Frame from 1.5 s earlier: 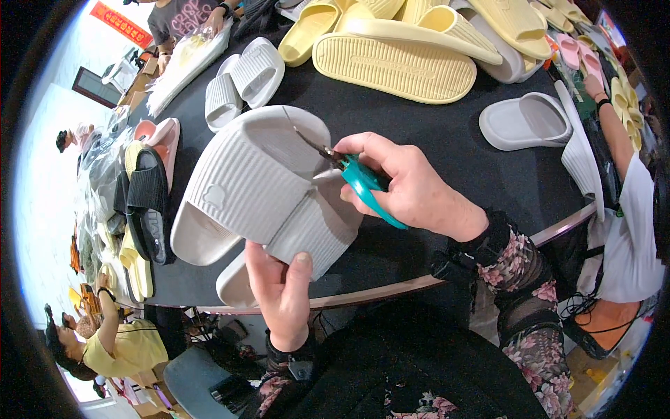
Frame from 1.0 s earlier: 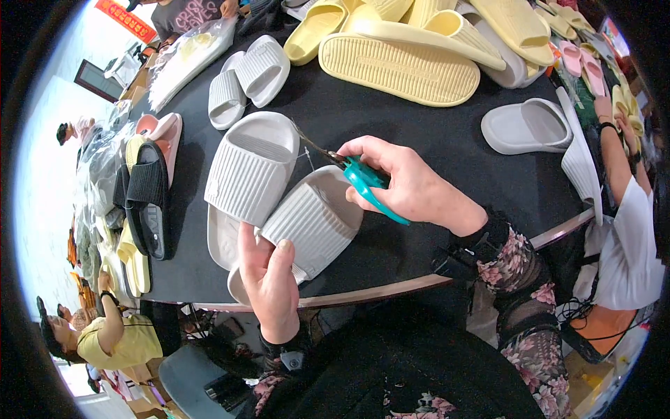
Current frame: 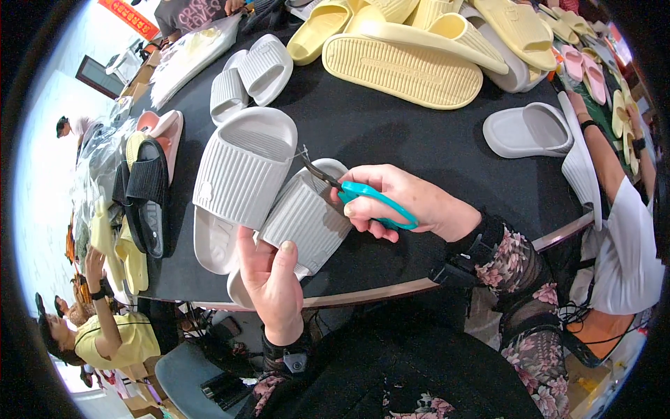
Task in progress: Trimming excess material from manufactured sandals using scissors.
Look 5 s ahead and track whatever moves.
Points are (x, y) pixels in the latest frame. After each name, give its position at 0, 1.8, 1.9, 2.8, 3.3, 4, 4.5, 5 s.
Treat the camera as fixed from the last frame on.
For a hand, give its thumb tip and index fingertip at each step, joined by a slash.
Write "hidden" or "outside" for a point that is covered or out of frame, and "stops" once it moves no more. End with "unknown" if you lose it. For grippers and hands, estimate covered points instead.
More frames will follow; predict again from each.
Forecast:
teal-handled scissors: (354, 194) (360, 176) stops
light grey ribbed sandal: (241, 186) (263, 184) (263, 184) (263, 184) (263, 184) (266, 177) (276, 213) (280, 218)
light grey ribbed sandal: (304, 222) (309, 224) (309, 224) (309, 224) (309, 224) (304, 225) (335, 233) (343, 234)
left hand: (284, 243)/(247, 211) (276, 266)/(271, 247) (276, 266)/(272, 249) (230, 339)/(230, 336) (215, 317)/(212, 312) (239, 243)/(226, 221) (255, 256)/(243, 240) (259, 265)/(253, 250)
right hand: (345, 210)/(340, 207) (349, 191)/(342, 178) (349, 191)/(342, 178) (353, 191)/(347, 178) (353, 195)/(345, 178) (346, 196)/(342, 173) (356, 182)/(354, 149) (355, 185)/(354, 153)

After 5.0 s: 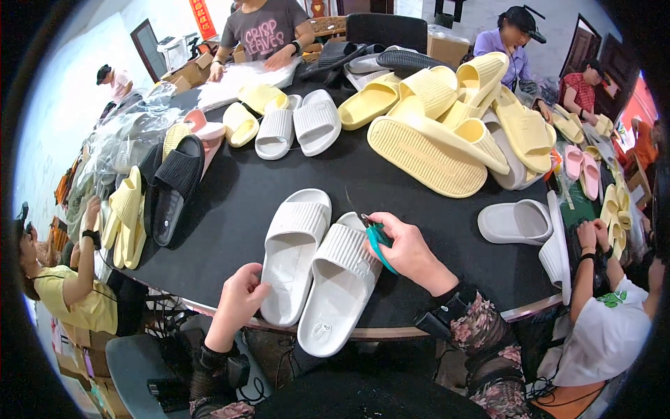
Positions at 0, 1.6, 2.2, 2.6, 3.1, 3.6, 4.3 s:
teal-handled scissors: (374, 233) (384, 229) (373, 237) (373, 238) (379, 231) (357, 259) (364, 253)
light grey ribbed sandal: (293, 251) (226, 231) (225, 228) (221, 251) (208, 250) (212, 251) (213, 251)
light grey ribbed sandal: (339, 283) (322, 231) (320, 233) (321, 232) (279, 215) (278, 214) (297, 223)
left hand: (264, 286)/(260, 272) (291, 278)/(263, 255) (305, 272)/(286, 254) (288, 278)/(283, 260) (243, 264)/(256, 245) (242, 262)/(256, 245) (258, 271)/(267, 249)
right hand: (369, 241)/(374, 216) (373, 232)/(372, 223) (362, 252)/(359, 234) (359, 257)/(364, 227) (368, 253)/(367, 216) (351, 279)/(353, 245) (355, 268)/(361, 240)

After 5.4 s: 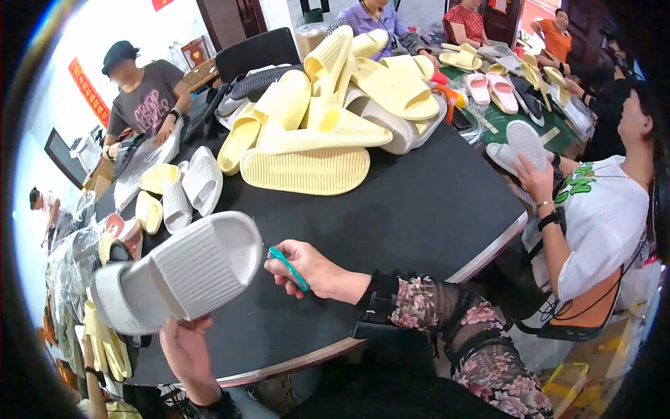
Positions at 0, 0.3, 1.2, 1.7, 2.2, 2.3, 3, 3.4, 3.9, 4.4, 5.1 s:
teal-handled scissors: (281, 260) (282, 261) (281, 266) (282, 269) (279, 273) (278, 273) (282, 276) (278, 280) (276, 283) (281, 278) (280, 279)
light grey ribbed sandal: (126, 299) (312, 204) (381, 174) stops
light grey ribbed sandal: (201, 267) (198, 155) (353, 131) stops
black ribbed sandal: hidden hidden (130, 203) (137, 202) (148, 204) (147, 203) (291, 90) stops
black ribbed sandal with size sticker: hidden hidden (160, 213) (160, 213) (160, 213) (160, 213) (195, 198) (214, 192) (203, 200) (242, 160) (267, 193)
left hand: (168, 316)/(173, 298) (261, 211)/(273, 207) (196, 229)/(191, 223) (152, 228)/(150, 222) (166, 208)/(171, 210) (167, 205)/(171, 208) (294, 68)/(305, 83) (175, 179)/(172, 186) (188, 189)/(170, 194) (229, 170)/(218, 174) (239, 159)/(234, 160)
right hand: (266, 262)/(269, 261) (271, 264)/(273, 264) (270, 277)/(272, 270) (275, 280)/(276, 274) (272, 284)/(273, 276) (271, 284)/(273, 275) (277, 288)/(279, 281) (273, 292)/(276, 284) (272, 295)/(275, 286) (274, 290)/(278, 283) (273, 288)/(277, 280)

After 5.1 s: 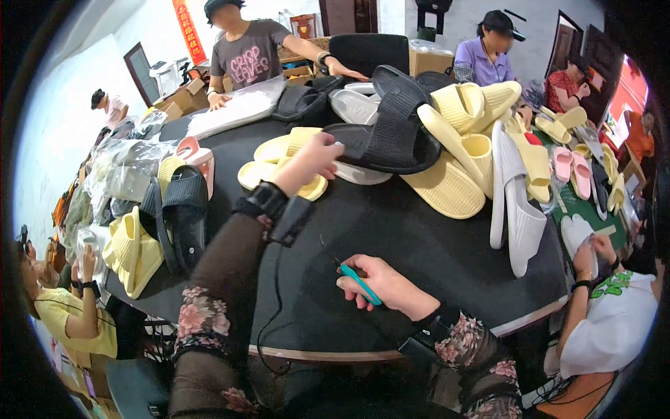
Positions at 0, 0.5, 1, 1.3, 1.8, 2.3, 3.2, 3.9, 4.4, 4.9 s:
teal-handled scissors: (349, 273) (359, 252) (371, 235) (363, 241) (332, 319) (333, 321) (335, 299) (338, 297) (336, 295) (346, 284)
yellow ribbed sandal: (267, 178) (258, 197) (269, 262) (274, 278) stops
yellow ribbed sandal: (287, 146) (295, 187) (315, 251) stops
left hand: (347, 146)/(338, 144) (289, 147)/(291, 150) (291, 298)/(301, 287) (266, 322)/(273, 305) (248, 288)/(250, 280) (250, 292)/(250, 283) (262, 324)/(263, 316) (235, 373)/(237, 368) (202, 344)/(200, 337) (280, 275)/(276, 252)
right hand: (341, 279)/(342, 272) (347, 259)/(346, 252) (362, 238)/(364, 217) (357, 247)/(349, 238) (337, 333)/(320, 326) (336, 329)/(324, 329) (331, 310)/(323, 308) (337, 304)/(329, 300) (337, 304)/(327, 298) (341, 295)/(331, 289)

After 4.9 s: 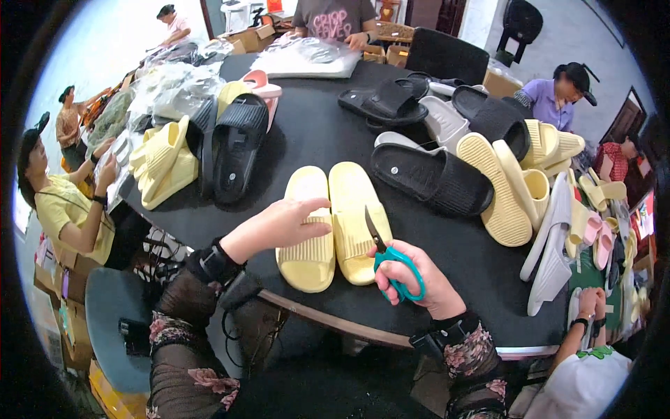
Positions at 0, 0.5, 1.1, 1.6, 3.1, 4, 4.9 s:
teal-handled scissors: (387, 257) (405, 239) (374, 258) (374, 261) (378, 252) (392, 245) (424, 228)
yellow ribbed sandal: (306, 233) (321, 256) (315, 219) (323, 231) (333, 256) stops
yellow ribbed sandal: (359, 220) (342, 200) (266, 186) (282, 188) (317, 195) (329, 197) (328, 196)
left hand: (320, 229)/(322, 206) (328, 235)/(329, 218) (290, 226)/(277, 196) (302, 240)/(285, 203) (321, 260)/(314, 222) (329, 265)/(328, 229) (321, 261)/(325, 229)
right hand: (380, 265)/(369, 257) (399, 244)/(387, 234) (369, 273)/(372, 242) (369, 274)/(373, 245) (376, 265)/(380, 236) (383, 260)/(393, 229) (401, 237)/(420, 211)

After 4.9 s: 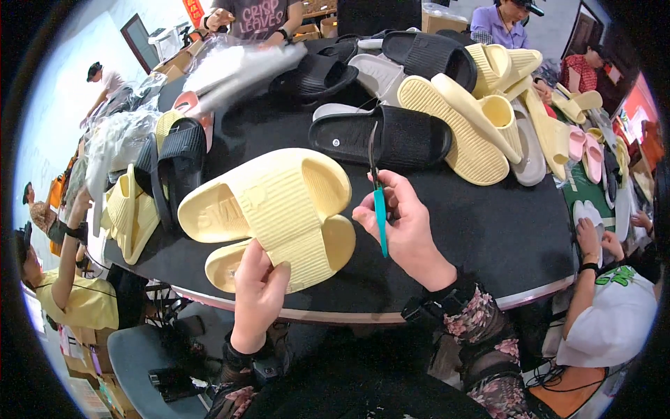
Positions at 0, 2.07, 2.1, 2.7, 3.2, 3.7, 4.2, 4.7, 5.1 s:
teal-handled scissors: (379, 197) (397, 193) (389, 195) (376, 175) (373, 204) (420, 175) (393, 186) (389, 192) (378, 198)
yellow ribbed sandal: (298, 257) (264, 274) (263, 274) (274, 264) (371, 232) (465, 196) (449, 193) stops
yellow ribbed sandal: (266, 195) (343, 240) (338, 241) (329, 237) (435, 198) (512, 204) (503, 201) stops
white ribbed sandal: hidden (258, 95) (258, 95) (258, 95) (258, 95) (258, 95) (267, 84) (272, 149) (273, 245)
white ribbed sandal: hidden (250, 83) (250, 83) (250, 83) (250, 83) (250, 83) (250, 83) (262, 89) (265, 133)
left hand: (282, 263)/(275, 229) (260, 310)/(243, 260) (260, 310)/(244, 260) (259, 296)/(246, 243) (338, 237)/(354, 204) (403, 203)/(410, 180) (252, 89)/(247, 88) (248, 148)/(251, 130) (245, 257)/(247, 217)
right hand: (355, 215)/(370, 179) (388, 214)/(384, 185) (381, 217)/(377, 188) (370, 193)/(377, 162) (357, 221)/(360, 172) (402, 182)/(406, 154) (379, 199)/(378, 175) (376, 204)/(373, 179) (368, 213)/(364, 186)

